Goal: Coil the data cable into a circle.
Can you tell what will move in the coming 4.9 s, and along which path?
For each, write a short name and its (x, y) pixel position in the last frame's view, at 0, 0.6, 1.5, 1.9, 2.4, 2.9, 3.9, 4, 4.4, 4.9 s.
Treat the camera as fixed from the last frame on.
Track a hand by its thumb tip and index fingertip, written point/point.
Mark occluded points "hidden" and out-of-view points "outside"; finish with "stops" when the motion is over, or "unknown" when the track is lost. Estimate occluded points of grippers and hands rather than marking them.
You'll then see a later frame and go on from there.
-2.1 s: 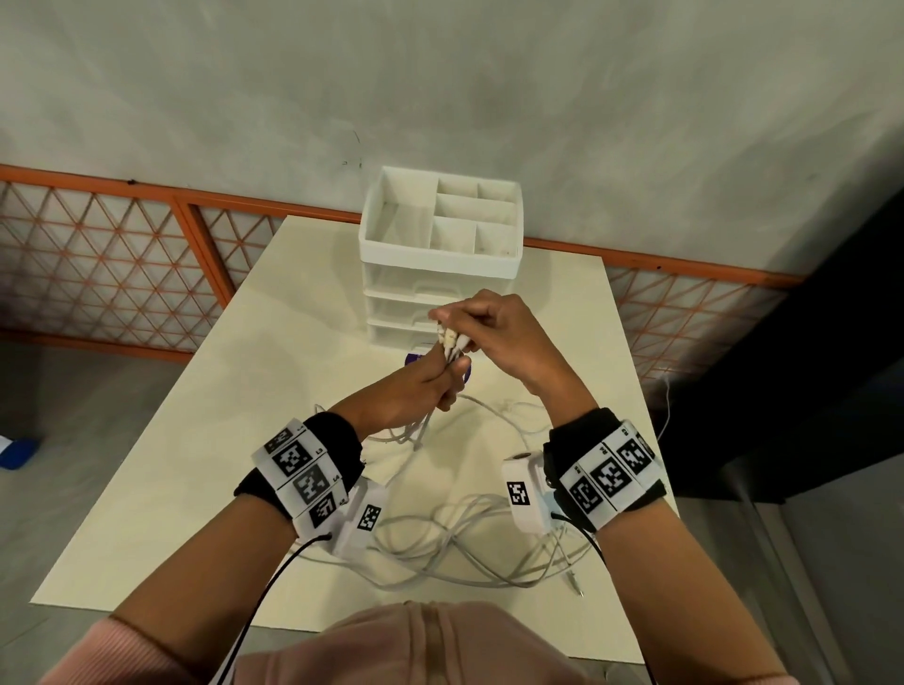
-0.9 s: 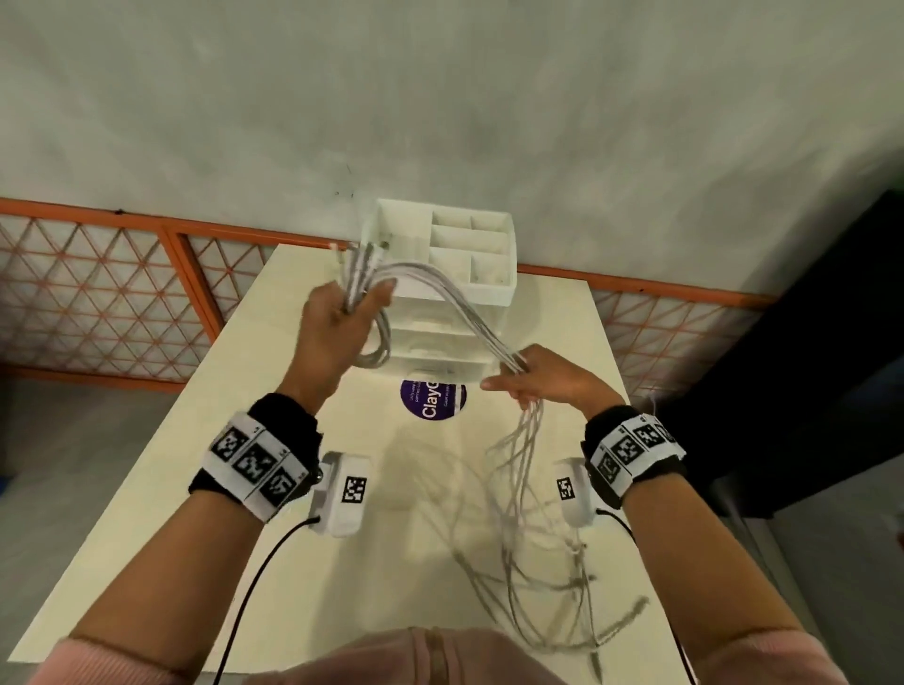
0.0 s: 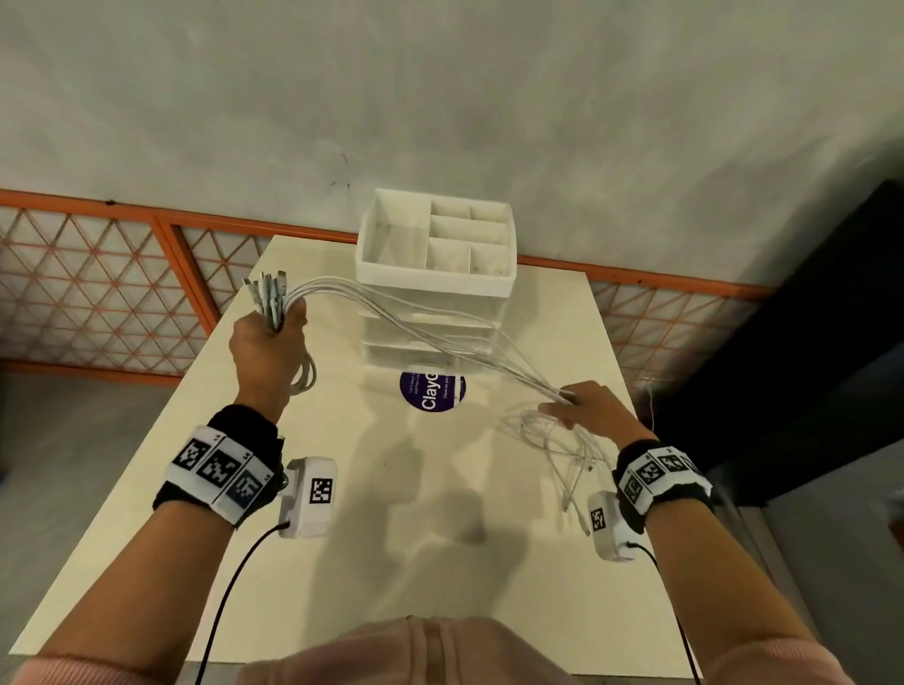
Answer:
bundle of white data cables: (431, 339) (446, 406) (446, 339) (437, 320) (445, 340) (459, 387) (468, 392) (471, 383) (457, 377) (458, 376)
left hand: (299, 298)/(303, 325) (456, 388)/(455, 369) (429, 268)/(416, 267) (394, 264)/(378, 270) (433, 306)/(421, 302) (468, 285)/(443, 319) (438, 313)/(421, 365) (425, 288)/(410, 341) (463, 332)/(470, 343) (472, 336)/(481, 358)
right hand: (538, 407)/(567, 421) (461, 381)/(481, 390) (509, 392)/(494, 377) (523, 381)/(542, 406) (517, 443)/(539, 431) (453, 349)/(428, 358) (452, 294)/(487, 345) (474, 292)/(493, 357) (473, 299)/(464, 315) (466, 290)/(461, 318)

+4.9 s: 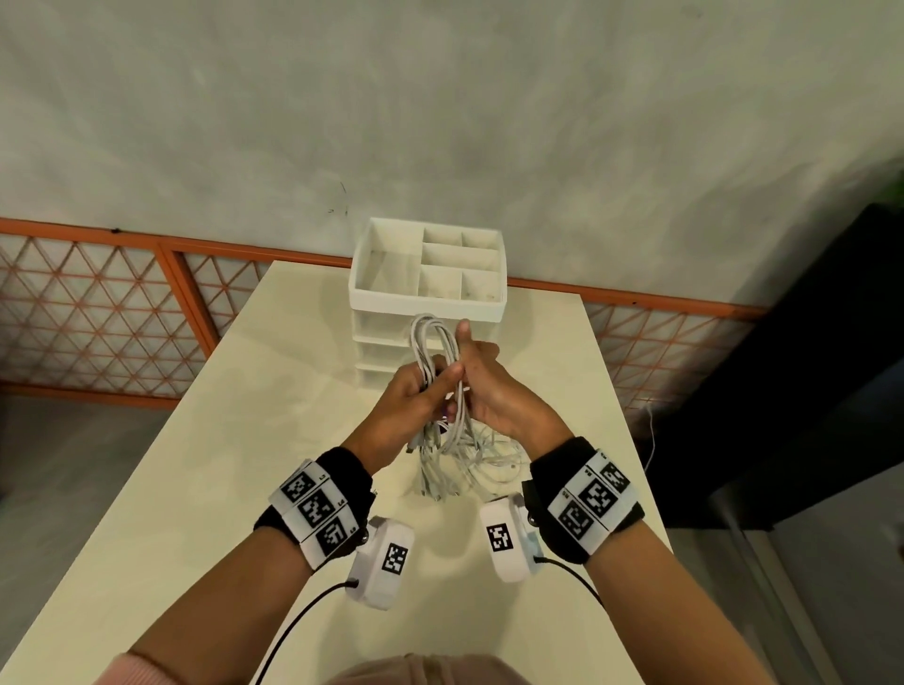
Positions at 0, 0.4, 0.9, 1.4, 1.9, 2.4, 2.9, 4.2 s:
bundle of white data cables: (446, 403) (427, 369) (398, 398) (432, 397) (448, 398) (456, 404) (479, 420) (443, 391)
left hand: (460, 363)/(469, 385) (376, 310)/(387, 333) (346, 305)/(351, 329) (439, 331)/(430, 352) (459, 346)/(464, 399) (463, 364)/(466, 414) (514, 400)/(494, 441) (472, 364)/(466, 406)
right hand: (454, 318)/(451, 344) (431, 385)/(447, 399) (437, 411)/(426, 448) (440, 386)/(459, 360) (435, 402)/(462, 351) (471, 352)/(480, 394) (463, 344)/(480, 311) (467, 314)/(426, 330)

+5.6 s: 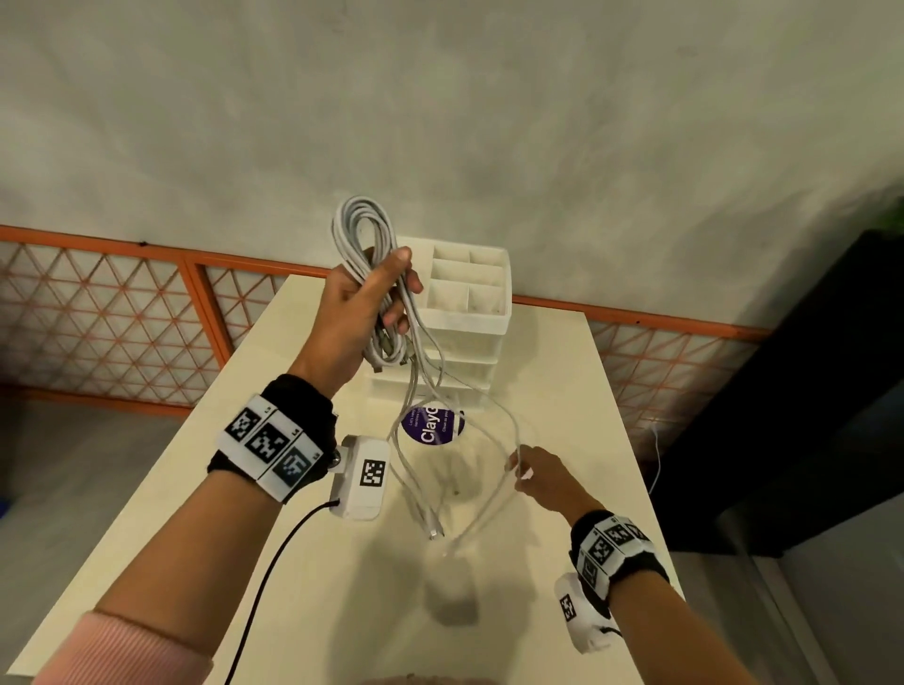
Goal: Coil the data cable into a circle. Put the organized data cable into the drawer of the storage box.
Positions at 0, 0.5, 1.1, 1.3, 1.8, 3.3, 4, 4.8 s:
bundle of white data cables: (384, 311) (410, 339) (396, 347) (391, 364) (407, 367) (445, 406) (430, 375) (431, 385)
left hand: (404, 251)/(415, 278) (433, 287)/(445, 319) (405, 296)/(406, 319) (379, 292)/(378, 312) (422, 297)/(411, 320) (485, 387)/(458, 417) (457, 349)/(452, 385) (451, 347)/(464, 364)
right hand: (524, 486)/(508, 478) (432, 391)/(432, 383) (403, 428)/(395, 367) (423, 426)/(407, 372) (472, 381)/(465, 371) (441, 346)/(462, 337) (454, 352)/(440, 362) (458, 358)/(443, 366)

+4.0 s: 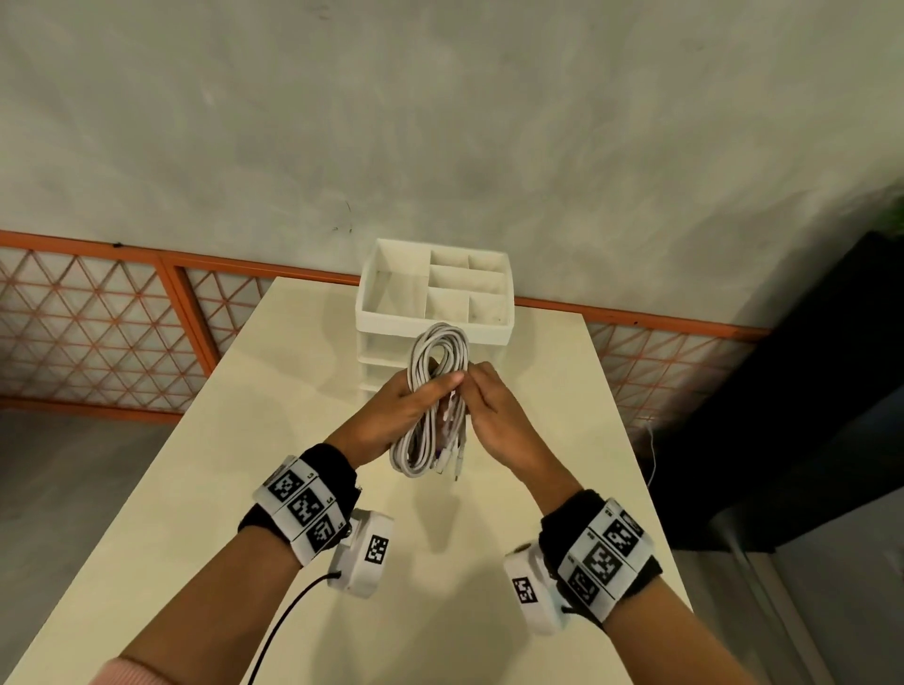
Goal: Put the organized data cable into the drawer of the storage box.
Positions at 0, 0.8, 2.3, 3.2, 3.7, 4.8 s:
bundle of white data cables: (434, 398) (434, 408) (442, 439) (473, 428) (493, 419) (434, 387)
translucent plastic drawer: (421, 377) (421, 377) (421, 377) (421, 377) (423, 398) (412, 413)
left hand: (463, 371)/(457, 410) (456, 368)/(469, 384) (433, 357)/(427, 395) (417, 374)/(436, 386) (410, 393)/(431, 409) (406, 415)/(429, 426)
right hand: (459, 372)/(443, 383) (462, 378)/(446, 385) (439, 495)/(445, 479) (469, 466)/(479, 462) (486, 455)/(490, 445) (429, 408)/(438, 404)

